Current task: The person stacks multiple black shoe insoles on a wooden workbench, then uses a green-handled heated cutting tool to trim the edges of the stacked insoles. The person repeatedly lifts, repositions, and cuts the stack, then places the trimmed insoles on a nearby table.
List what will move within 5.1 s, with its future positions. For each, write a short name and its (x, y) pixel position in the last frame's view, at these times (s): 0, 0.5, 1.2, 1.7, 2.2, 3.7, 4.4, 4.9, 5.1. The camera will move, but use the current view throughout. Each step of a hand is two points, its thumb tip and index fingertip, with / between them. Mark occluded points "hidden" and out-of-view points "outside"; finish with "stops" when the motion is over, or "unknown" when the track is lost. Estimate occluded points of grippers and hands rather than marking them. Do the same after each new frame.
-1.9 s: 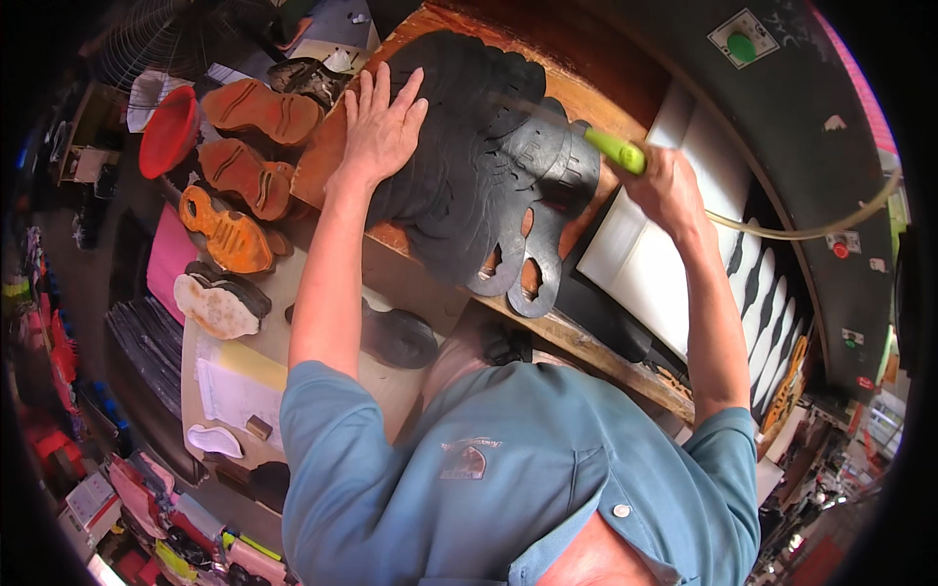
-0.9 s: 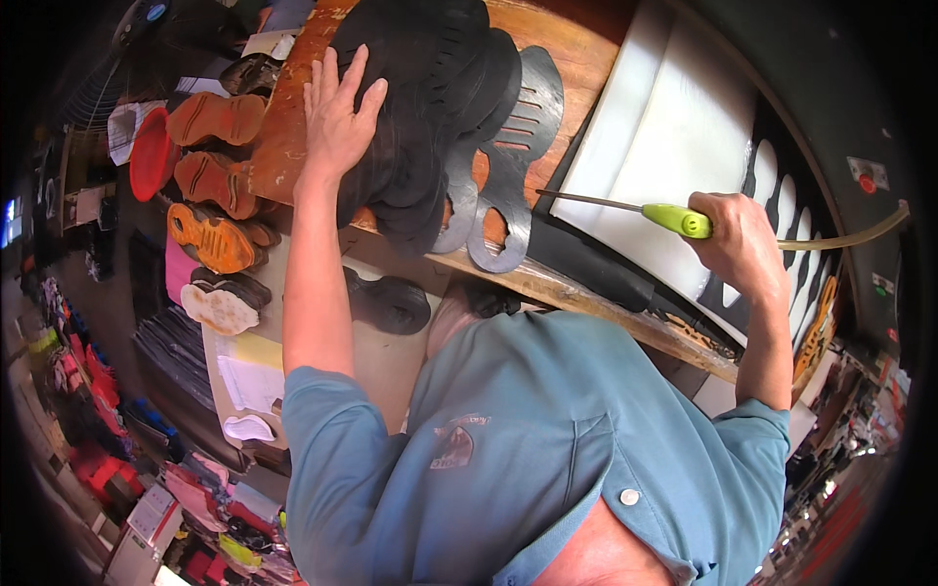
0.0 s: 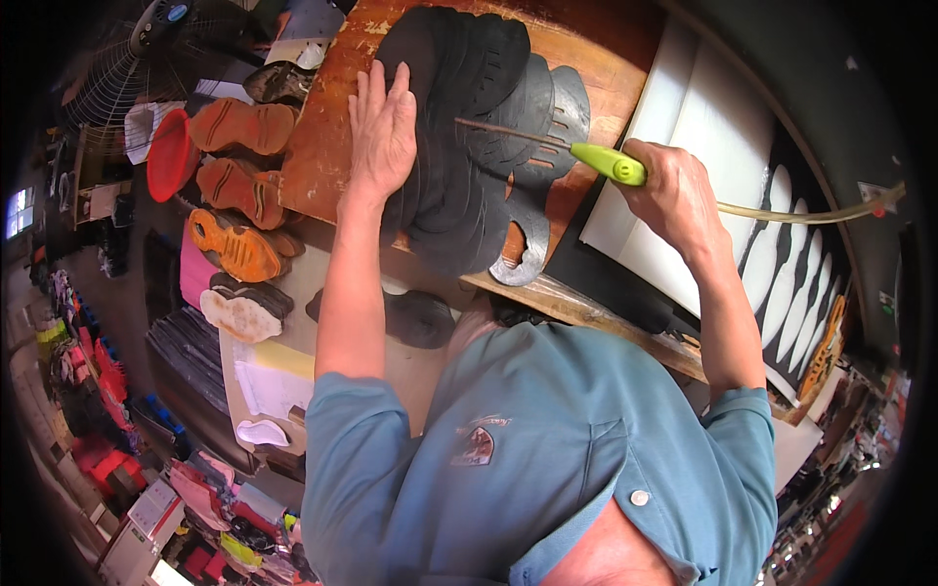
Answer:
stack of black insoles: (469, 144) (476, 134) (478, 134) (471, 141) (469, 145) (482, 149) (520, 164) (515, 172) (505, 176)
green-handled tool with metal nozzle and hose: (608, 163) (655, 121) hidden (677, 152) (717, 94) hidden hidden hidden hidden
left hand: (407, 96)/(404, 63) (419, 101)/(415, 68) (405, 111)/(386, 82) (328, 110)/(357, 84) (349, 107)/(362, 84) (436, 117)/(411, 96) (505, 152)/(455, 112) (499, 165)/(460, 114) (502, 172)/(490, 146)
right hand: (620, 173)/(633, 168) (658, 131)/(666, 132) unknown

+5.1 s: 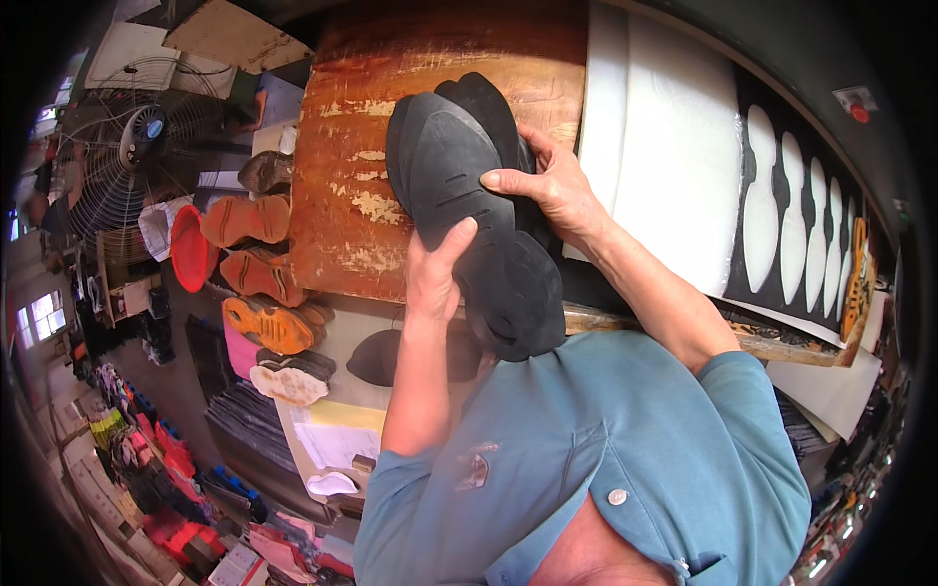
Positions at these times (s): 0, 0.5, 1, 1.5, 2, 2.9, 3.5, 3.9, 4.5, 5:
stack of black insoles: (476, 217) (425, 185) (429, 199) (418, 217) (409, 215) (454, 232) (491, 215) (538, 259) (497, 200) (514, 211)
left hand: (469, 216)/(458, 191) (433, 216)/(402, 149) (457, 210)/(424, 151) (448, 238)/(411, 182) (442, 230)/(401, 198) (473, 235)/(422, 187) (472, 214)/(451, 172) (361, 281)/(326, 227) (434, 233)/(468, 190) (518, 231)/(496, 208)
right hand: (486, 176)/(499, 127) (602, 45)/(562, 23) (483, 120)/(485, 98) (457, 159)/(464, 121) (451, 173)/(454, 132) (487, 239)/(488, 191) (504, 253)/(509, 166) (565, 305)/(493, 232) (610, 140)/(614, 55) (547, 295)/(545, 268)

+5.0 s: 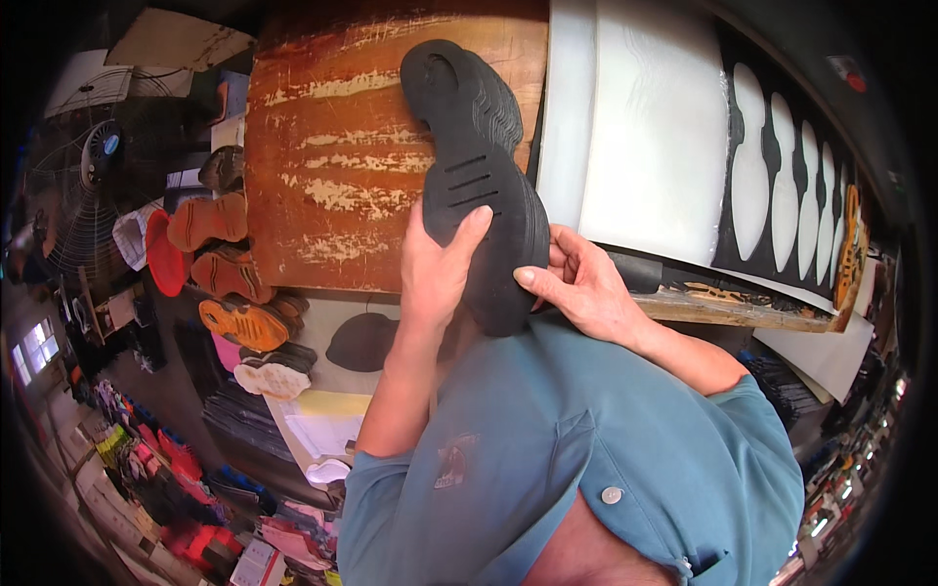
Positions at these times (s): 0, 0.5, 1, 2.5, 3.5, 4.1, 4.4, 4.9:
stack of black insoles: (478, 183) (498, 192) (498, 194) (457, 189) (447, 196) stops
green-handled tool with metal nozzle and hose: hidden hidden hidden hidden hidden (662, 220) (639, 165) (675, 140)
left hand: (481, 206)/(458, 181) (510, 234)/(438, 172) (500, 231)/(447, 174) (537, 245)/(503, 152) (406, 217)/(354, 169) (390, 213)/(367, 172) (381, 208)/(362, 168) (388, 198)/(354, 161)
right hand: (518, 273)/(515, 242) (522, 291)/(532, 247) (545, 285)/(555, 281) (639, 106)/(632, 77) unknown

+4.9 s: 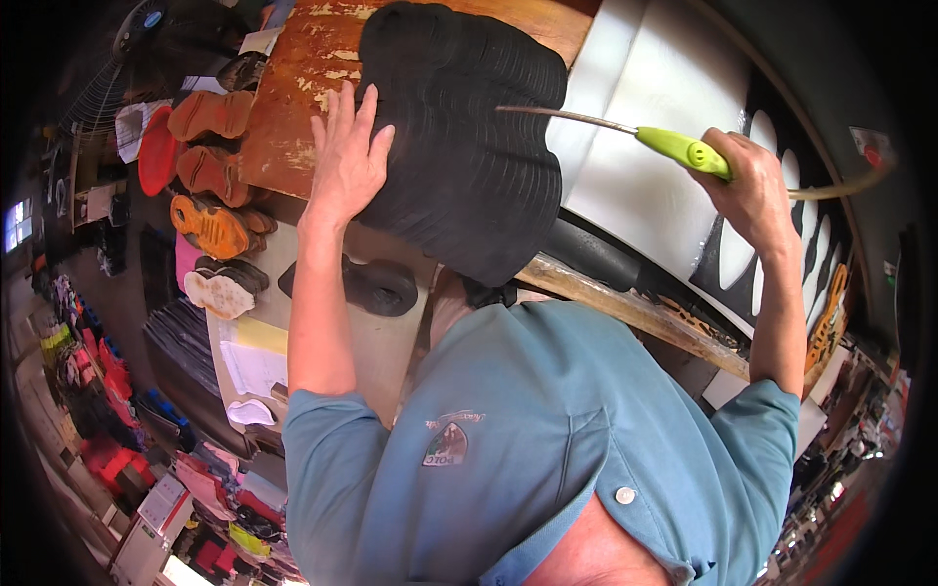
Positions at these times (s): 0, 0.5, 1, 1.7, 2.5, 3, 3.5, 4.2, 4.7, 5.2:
stack of black insoles: (462, 139) (462, 139) (462, 139) (462, 139) (462, 139) (462, 139) (462, 139) (421, 124) stops
green-handled tool with metal nozzle and hose: (683, 149) (698, 205) (695, 244) (674, 191) (675, 159) (672, 217) (569, 81) (633, 168) (708, 225) (595, 174)
left hand: (390, 131)/(371, 87) (426, 133)/(395, 77) (423, 142)/(389, 81) (421, 143)/(375, 81) (406, 134)/(362, 75) (358, 110)/(343, 76) (345, 116)/(335, 80) (335, 110)/(328, 75) (348, 114)/(329, 75) (348, 111)/(341, 78)
right hand: (689, 176)/(700, 162) (712, 210)/(720, 199) (720, 241)/(729, 230) (691, 206)/(702, 194) (693, 180)/(704, 168) (689, 225)/(699, 212) (592, 101)/(607, 90) (658, 173)/(666, 157) (729, 244)/(738, 231) (625, 187)/(636, 172)

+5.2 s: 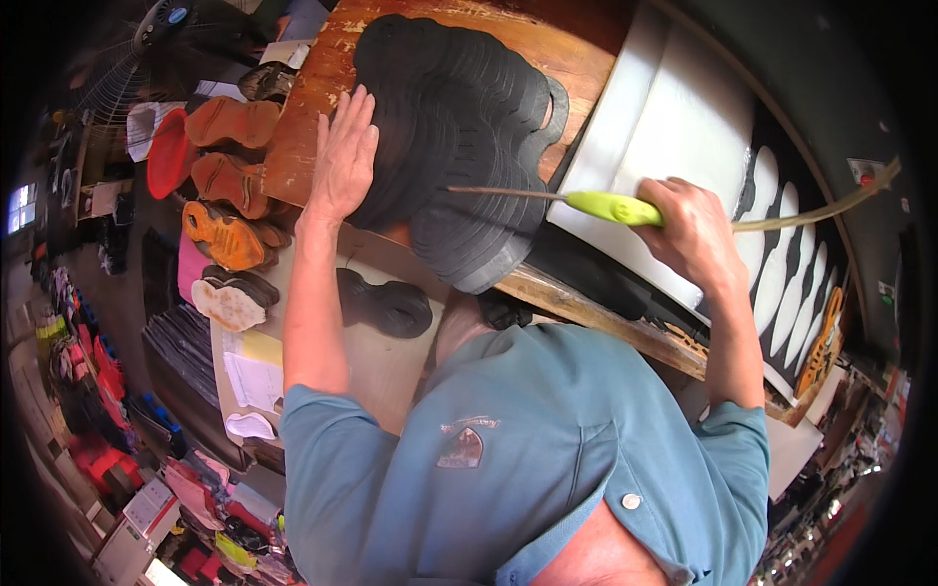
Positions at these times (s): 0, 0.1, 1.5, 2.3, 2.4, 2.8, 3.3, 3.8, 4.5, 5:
green-handled tool with metal nozzle and hose: (613, 208) (578, 145) (677, 159) (631, 223) (600, 205) (572, 113) (573, 91) (555, 161) (603, 175) (702, 252)
left hand: (376, 133)/(370, 99) (376, 132)/(373, 98) (388, 119)/(373, 82) (341, 110)/(356, 77) (336, 109)/(353, 76) (363, 106)/(364, 75) (362, 106)/(359, 70) (340, 103)/(337, 69) (355, 102)/(352, 71) (381, 111)/(367, 77)
right hand: (640, 221)/(651, 208) (602, 162)/(616, 151) (679, 171)/(694, 168) (650, 241)/(660, 228) (622, 222)/(631, 209) (580, 134)/(600, 129) (580, 106)/(599, 100) (577, 173)/(589, 160) (621, 186)/(628, 175) (715, 260)/(725, 253)

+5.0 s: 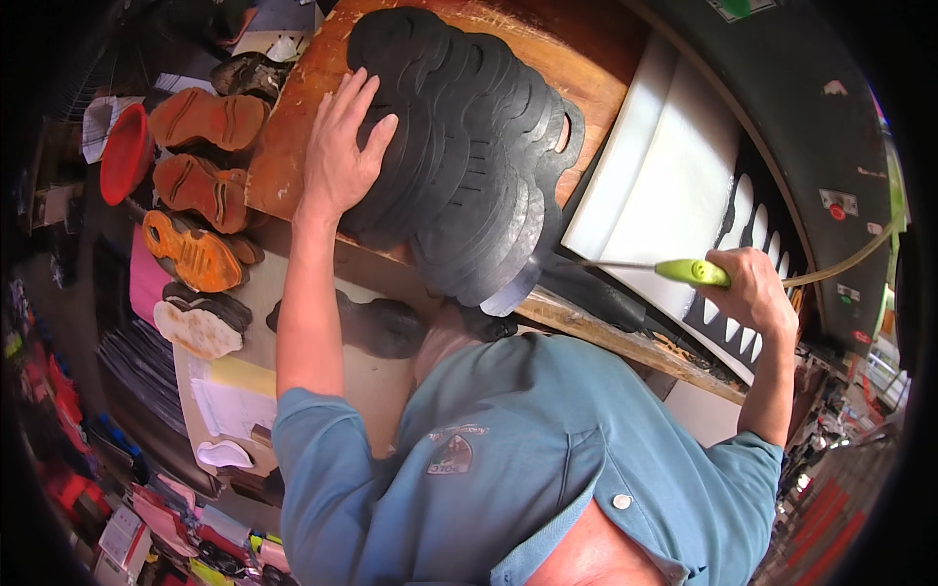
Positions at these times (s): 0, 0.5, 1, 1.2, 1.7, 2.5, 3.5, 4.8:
stack of black insoles: (457, 158) (454, 156) (455, 152) (455, 154) (464, 155) (461, 161) (446, 149) (451, 118)
green-handled tool with metal nozzle and hose: (692, 271) (698, 209) (647, 160) (572, 156) (587, 90) hidden hidden hidden
left hand: (390, 119)/(374, 78) (381, 118)/(374, 88) (367, 114)/(368, 81) (359, 115)/(357, 71) (359, 121)/(362, 72) (384, 125)/(370, 83) (382, 121)/(375, 78) (415, 192)/(401, 117)
right hand: (703, 279)/(711, 272) (707, 224)/(721, 222) (659, 179)/(674, 175) (600, 169)/(616, 163) (614, 106)/(634, 109) unknown

